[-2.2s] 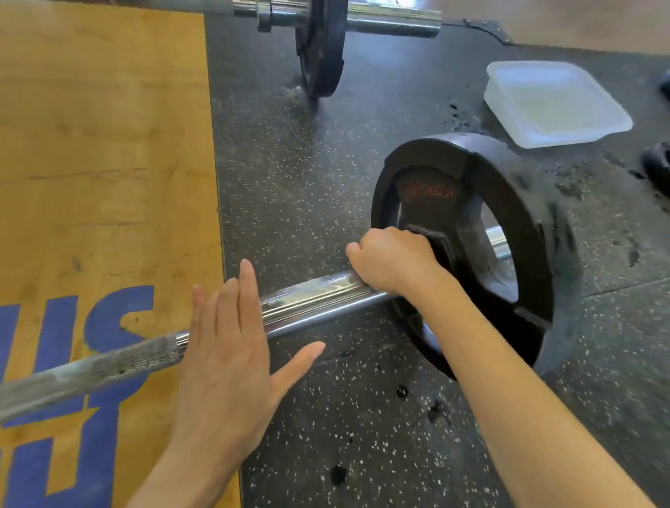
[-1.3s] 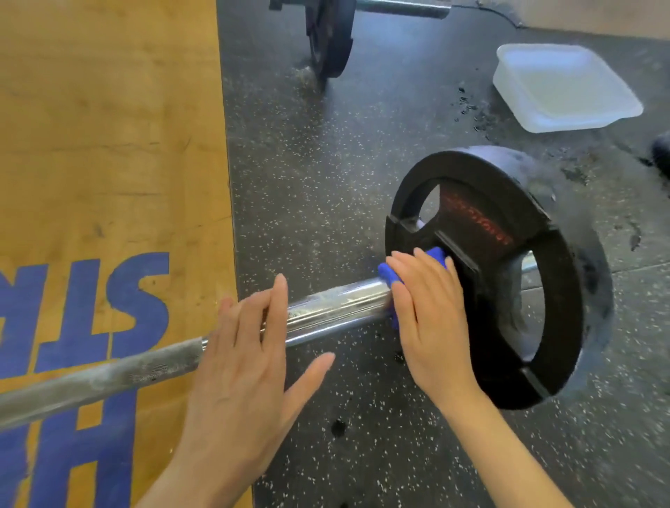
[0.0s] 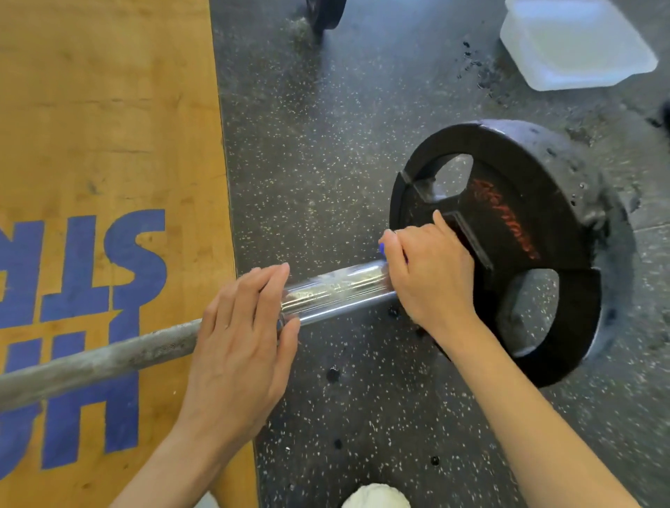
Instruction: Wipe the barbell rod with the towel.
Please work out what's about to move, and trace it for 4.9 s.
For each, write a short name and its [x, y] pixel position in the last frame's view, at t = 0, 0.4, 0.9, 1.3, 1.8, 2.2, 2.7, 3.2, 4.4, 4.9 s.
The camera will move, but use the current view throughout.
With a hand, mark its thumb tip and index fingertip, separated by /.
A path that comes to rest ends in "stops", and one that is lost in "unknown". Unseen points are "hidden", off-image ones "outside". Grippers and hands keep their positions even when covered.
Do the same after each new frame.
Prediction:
steel barbell with black plate: [337, 292] [333, 284] [330, 284] [325, 288] [320, 288] [313, 291] [308, 279] [295, 261] [278, 218] [285, 205]
blue towel: [410, 253] [411, 249] [398, 252] [373, 260] [367, 260] [353, 268] [344, 256] [339, 237] [317, 196] [331, 187]
left hand: [289, 316]/[279, 268] [285, 303]/[276, 254] [287, 310]/[274, 256] [286, 311]/[277, 259] [286, 310]/[279, 261] [285, 309]/[278, 259] [278, 284]/[273, 241] [273, 268]/[255, 224] [259, 217]/[249, 194] [260, 210]/[245, 183]
right hand: [399, 226]/[390, 257] [383, 218]/[383, 254] [387, 244]/[375, 251] [360, 259]/[354, 253] [355, 265]/[351, 242] [342, 275]/[343, 243] [331, 245]/[325, 233] [324, 253]/[319, 224] [297, 186]/[293, 184] [320, 170]/[313, 168]

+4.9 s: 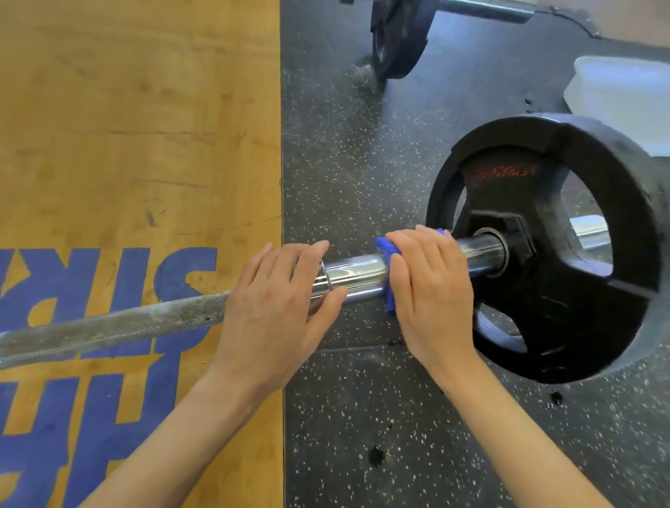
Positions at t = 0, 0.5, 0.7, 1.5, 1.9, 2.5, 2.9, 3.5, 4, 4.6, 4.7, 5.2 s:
steel barbell with black plate: [358, 277] [351, 286] [341, 289] [352, 332] [363, 380] [374, 430] [375, 436] outside outside outside outside outside
blue towel: [410, 263] [394, 276] [380, 272] [388, 312] [396, 356] [413, 411] [409, 416] [437, 496] outside outside outside outside
left hand: [334, 282]/[316, 245] [337, 292]/[316, 255] [338, 299]/[318, 258] [345, 351]/[328, 296] [352, 410]/[344, 347] [357, 457]/[353, 383] [351, 464]/[351, 392] outside/[365, 456] outside/[370, 491] outside outside outside
right hand: [405, 247]/[389, 237] [389, 268]/[379, 246] [365, 283]/[360, 255] [376, 292]/[366, 295] [385, 323]/[376, 342] [402, 399]/[384, 370] [400, 383]/[383, 389] [422, 498]/[402, 458] outside/[405, 480] outside outside outside

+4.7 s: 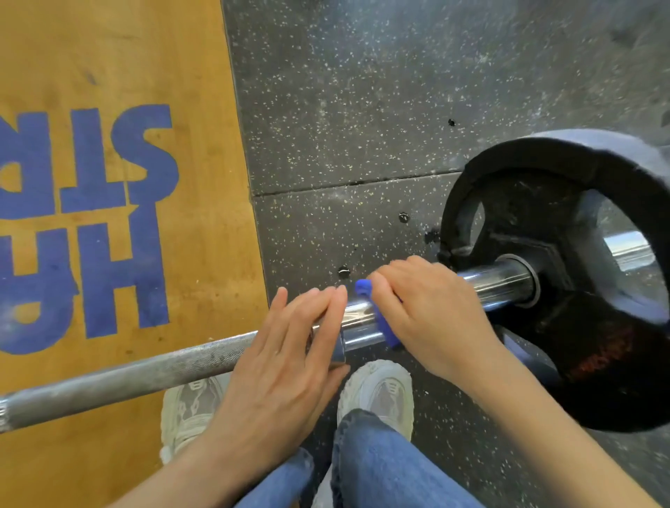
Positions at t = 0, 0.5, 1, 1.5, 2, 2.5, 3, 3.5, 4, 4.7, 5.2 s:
steel barbell with black plate: [358, 325] [357, 328] [354, 306] [332, 263] [308, 227] [321, 204] [307, 156] [291, 157] [303, 124] [283, 68] [257, 56]
blue towel: [393, 307] [383, 307] [392, 284] [372, 260] [350, 202] [365, 188] [348, 147] [332, 141] [355, 109] [332, 45] [286, 19]
left hand: [336, 357]/[334, 286] [346, 354]/[335, 286] [336, 327]/[333, 274] [326, 274]/[309, 231] [309, 230]/[294, 192] [299, 205]/[287, 178] [273, 136]/[264, 123] [268, 133]/[263, 122] [252, 84]/[256, 103] [207, 94]/[211, 63] [178, 23]/[194, 38]
right hand: [380, 272]/[396, 309] [359, 272]/[378, 308] [381, 257]/[365, 264] [378, 254]/[355, 229] [319, 191]/[311, 195] [351, 173]/[341, 164] [347, 119]/[334, 117] [323, 124]/[316, 120] [356, 89]/[346, 78] [307, 54]/[314, 11] outside

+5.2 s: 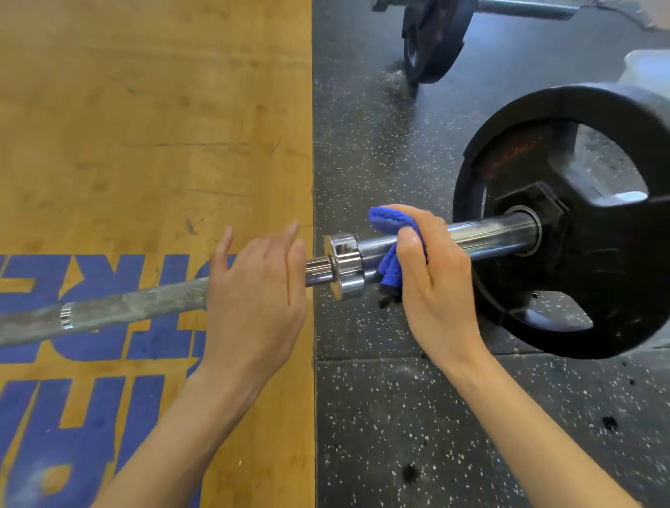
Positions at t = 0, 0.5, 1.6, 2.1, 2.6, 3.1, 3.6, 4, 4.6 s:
steel barbell with black plate: [356, 263] [306, 271] [311, 344] [323, 398] [327, 458] [328, 450] [328, 448] [331, 475] outside
blue towel: [395, 243] [335, 250] [356, 336] [367, 383] [371, 428] [376, 443] [378, 442] [378, 457] outside
left hand: [292, 244]/[297, 235] [254, 268]/[254, 256] [278, 369]/[258, 316] [279, 390]/[272, 339] [289, 462]/[291, 408] [293, 464]/[283, 411] [293, 462]/[285, 415] [294, 492]/[291, 430] outside/[297, 478]
right hand: [410, 225]/[379, 210] [317, 231]/[315, 229] [331, 342]/[331, 308] [342, 381]/[339, 356] [346, 413]/[341, 400] [344, 432]/[345, 409] [348, 428]/[347, 403] [350, 435]/[349, 416] outside/[362, 485]

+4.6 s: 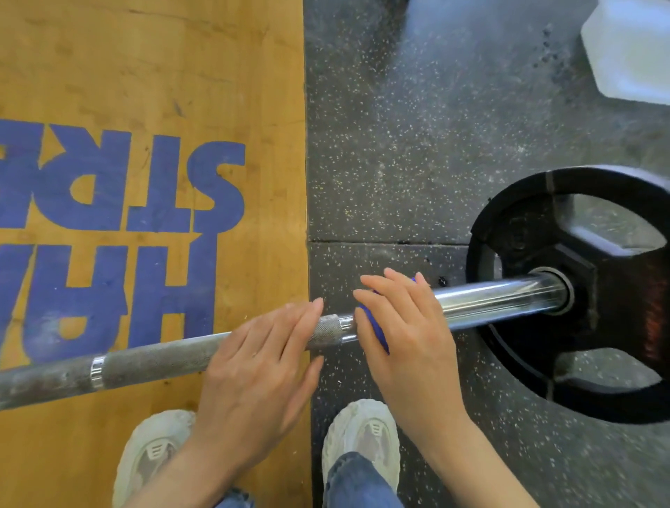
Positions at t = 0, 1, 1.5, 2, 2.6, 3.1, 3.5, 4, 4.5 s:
steel barbell with black plate: [347, 327] [345, 353] [347, 325] [339, 278] [334, 225] [329, 194] [320, 158] [314, 127] [269, 136]
blue towel: [385, 316] [387, 328] [384, 319] [377, 267] [371, 230] [363, 186] [352, 149] [341, 112] [312, 118]
left hand: [314, 350]/[311, 298] [313, 381]/[310, 316] [309, 350]/[306, 286] [310, 292]/[298, 235] [303, 228]/[283, 182] [301, 190]/[279, 151] [293, 150]/[270, 126] [289, 116]/[266, 98] [234, 121]/[215, 94]
right hand: [365, 309]/[362, 302] [358, 325]/[356, 323] [370, 314]/[365, 292] [364, 256]/[363, 231] [354, 227]/[355, 199] [349, 178]/[355, 150] [345, 139]/[345, 108] [335, 86]/[328, 73] [287, 112]/[286, 102]

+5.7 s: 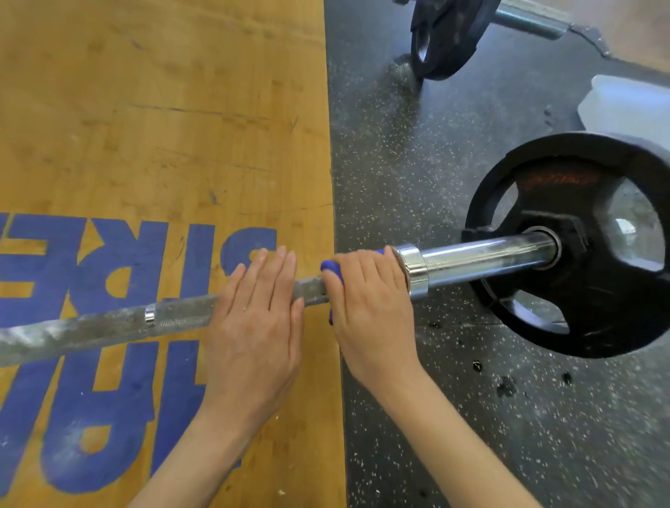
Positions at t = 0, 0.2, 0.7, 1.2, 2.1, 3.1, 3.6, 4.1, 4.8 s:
steel barbell with black plate: [313, 290] [319, 311] [325, 358] [332, 408] [338, 442] [350, 491] [348, 455] [334, 392] [323, 324]
blue towel: [353, 277] [356, 293] [366, 336] [382, 382] hidden hidden [404, 433] [387, 374] [374, 316]
left hand: [293, 294]/[282, 253] [299, 319]/[285, 269] [312, 378]/[284, 311] [308, 412]/[278, 351] [316, 459]/[288, 389] outside/[307, 451] [326, 475]/[301, 407] [316, 397]/[288, 350] [306, 315]/[276, 287]
right hand: [335, 265]/[334, 283] [337, 272]/[340, 283] [348, 323]/[348, 338] [360, 388]/[356, 374] [361, 398]/[364, 411] [378, 454]/[374, 453] [385, 455]/[382, 398] [366, 388]/[382, 336] [347, 328]/[369, 284]

